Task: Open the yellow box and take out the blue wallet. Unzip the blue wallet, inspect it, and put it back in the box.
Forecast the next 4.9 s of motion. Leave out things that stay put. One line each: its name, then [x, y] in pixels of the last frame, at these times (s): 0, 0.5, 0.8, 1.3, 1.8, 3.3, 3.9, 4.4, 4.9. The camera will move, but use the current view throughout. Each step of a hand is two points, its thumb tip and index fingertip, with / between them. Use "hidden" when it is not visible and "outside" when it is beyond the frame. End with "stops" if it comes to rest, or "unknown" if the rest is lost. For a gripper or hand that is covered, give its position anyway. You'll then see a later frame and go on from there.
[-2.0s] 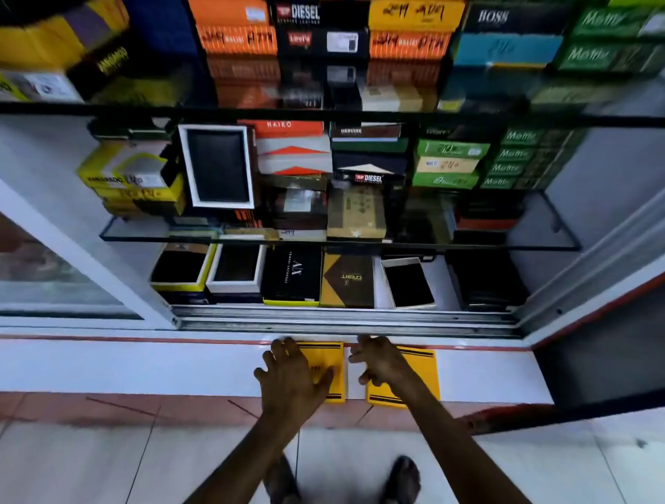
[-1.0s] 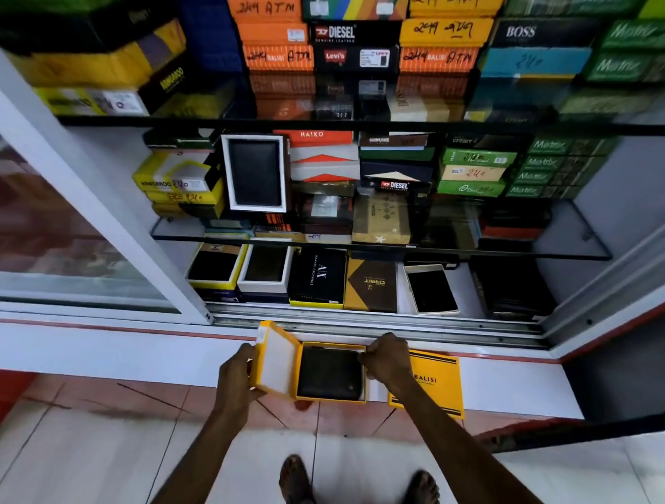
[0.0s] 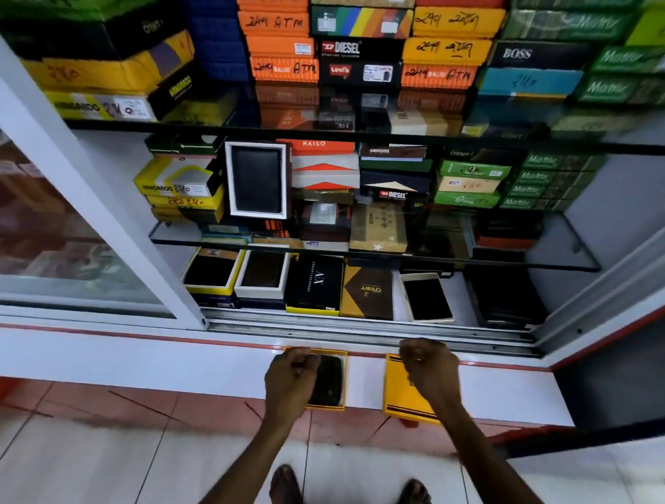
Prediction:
yellow wallet box: [415, 389] [423, 387] [426, 384] [442, 387] [414, 386] [421, 389] stops
blue zip wallet: hidden hidden hidden [441, 386] [414, 385] [366, 329] [385, 301] [418, 286] [438, 237]
left hand: [317, 356]/[318, 355] [434, 374]/[396, 390] [476, 397]/[395, 370] [359, 370]/[357, 370] [389, 374]/[385, 384] [391, 304]/[405, 331] [385, 269]/[392, 283] [390, 287]/[390, 288] [418, 256]/[421, 266]
right hand: [404, 350]/[398, 355] [475, 366]/[448, 390] [483, 371]/[455, 387] [478, 389]/[478, 399] [450, 384]/[443, 382] [424, 307]/[418, 301] [436, 303]/[438, 299] [481, 270]/[479, 261] [450, 295]/[453, 285]

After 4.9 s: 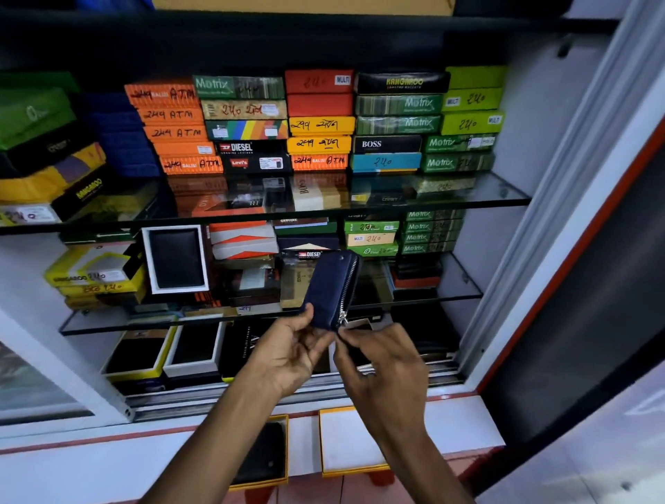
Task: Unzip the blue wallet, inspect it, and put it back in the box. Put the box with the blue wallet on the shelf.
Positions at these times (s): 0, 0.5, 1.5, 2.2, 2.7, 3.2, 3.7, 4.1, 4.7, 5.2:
yellow wallet box: [354, 440] [354, 440] [354, 440] [354, 440] [354, 440] [354, 440] [357, 427] [346, 304] [356, 251] [355, 249]
blue zip wallet: [331, 290] [329, 302] [332, 333] [332, 319] [350, 385] [354, 432] [355, 424] [346, 302] [356, 251] [355, 250]
left hand: [320, 309]/[330, 317] [309, 312]/[324, 314] [319, 331]/[334, 333] [304, 343]/[296, 313] [320, 397]/[323, 372] [339, 430]/[333, 422] [329, 410]/[325, 415] [310, 289]/[303, 286] [334, 240]/[328, 234] [299, 291]/[296, 280]
right hand: [340, 340]/[343, 331] [351, 320]/[350, 312] [324, 308]/[315, 303] [369, 336]/[367, 309] [385, 390]/[382, 364] [381, 438]/[377, 427] [380, 415]/[386, 410] [379, 294]/[386, 285] [380, 243]/[385, 236] [368, 288]/[369, 270]

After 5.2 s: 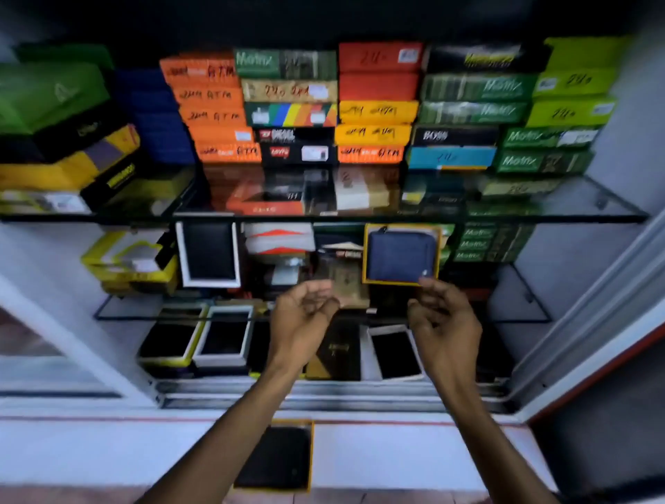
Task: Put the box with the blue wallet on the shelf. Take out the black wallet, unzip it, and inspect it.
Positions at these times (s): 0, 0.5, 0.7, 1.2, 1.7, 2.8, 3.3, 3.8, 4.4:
black zip wallet: [274, 458] [267, 465] [266, 464] [266, 450] [227, 443] [312, 389] [337, 332] [338, 347] [297, 369]
left hand: [336, 302]/[334, 290] [246, 452]/[239, 448] [243, 452]/[241, 452] [243, 424]/[248, 435] [263, 395]/[285, 430] [289, 384]/[297, 385] [326, 330]/[336, 339] [319, 347]/[328, 345] [270, 375]/[297, 344]
right hand: [416, 307]/[419, 286] [300, 450]/[298, 446] [277, 457]/[291, 453] [285, 432]/[298, 428] [292, 402]/[283, 384] [364, 353]/[363, 350] [351, 373]/[353, 361] [380, 346]/[377, 339] [350, 301]/[345, 303]

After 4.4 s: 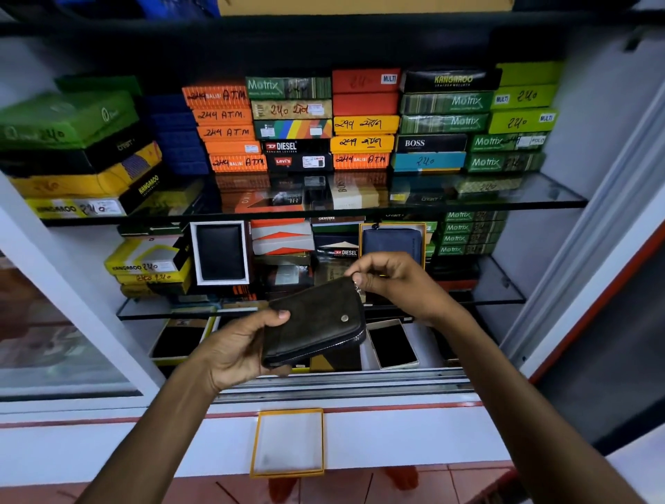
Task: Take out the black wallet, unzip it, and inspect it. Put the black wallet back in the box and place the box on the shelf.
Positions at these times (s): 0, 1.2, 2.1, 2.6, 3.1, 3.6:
yellow wallet box: [289, 443] [289, 443] [289, 443] [288, 441] [288, 396] [307, 254]
black zip wallet: [314, 322] [322, 321] [298, 383] [288, 440] [288, 397] [307, 256]
left hand: [291, 332]/[308, 315] [307, 314]/[306, 314] [272, 398]/[258, 367] [270, 436]/[257, 428] [256, 397]/[255, 384] [285, 259]/[280, 247]
right hand: [351, 278]/[348, 278] [376, 276]/[354, 313] [331, 395]/[332, 367] [312, 437]/[313, 427] [327, 392]/[325, 382] [339, 259]/[340, 242]

